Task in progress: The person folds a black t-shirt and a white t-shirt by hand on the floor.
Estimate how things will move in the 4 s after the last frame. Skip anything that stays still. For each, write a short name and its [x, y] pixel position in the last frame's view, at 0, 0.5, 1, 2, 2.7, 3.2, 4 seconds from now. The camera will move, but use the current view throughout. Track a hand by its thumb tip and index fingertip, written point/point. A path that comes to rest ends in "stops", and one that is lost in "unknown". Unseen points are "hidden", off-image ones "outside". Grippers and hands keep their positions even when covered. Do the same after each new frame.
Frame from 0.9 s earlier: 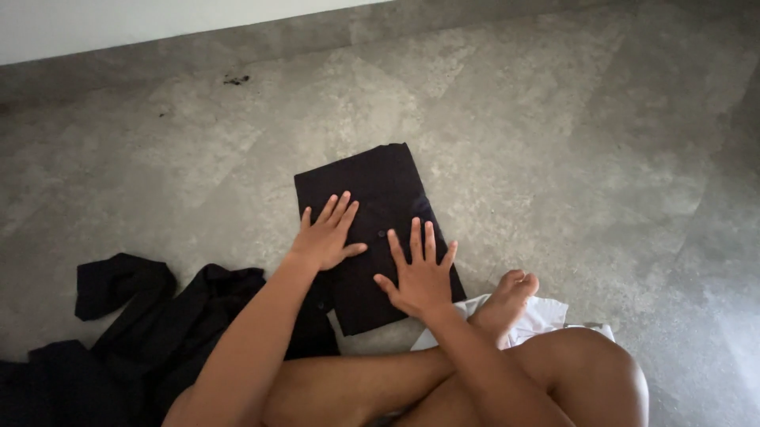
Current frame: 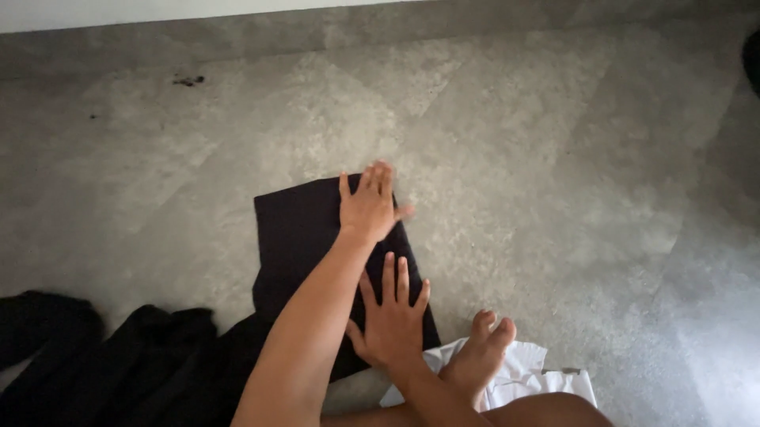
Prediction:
black buttoned garment: [332, 270] [335, 268] [338, 266] [365, 259] [359, 282] [359, 257] [332, 294]
left hand: [411, 207]/[389, 165] [387, 173]/[375, 173] [402, 228]/[401, 204] [311, 310]/[280, 310] [320, 339]/[295, 307] [304, 304]/[316, 297] [257, 318]/[253, 269]
right hand: [343, 316]/[362, 269] [344, 313]/[362, 265] [341, 314]/[364, 267] [363, 304]/[386, 268] [331, 394]/[327, 319] [367, 306]/[375, 283] [391, 333]/[386, 309]

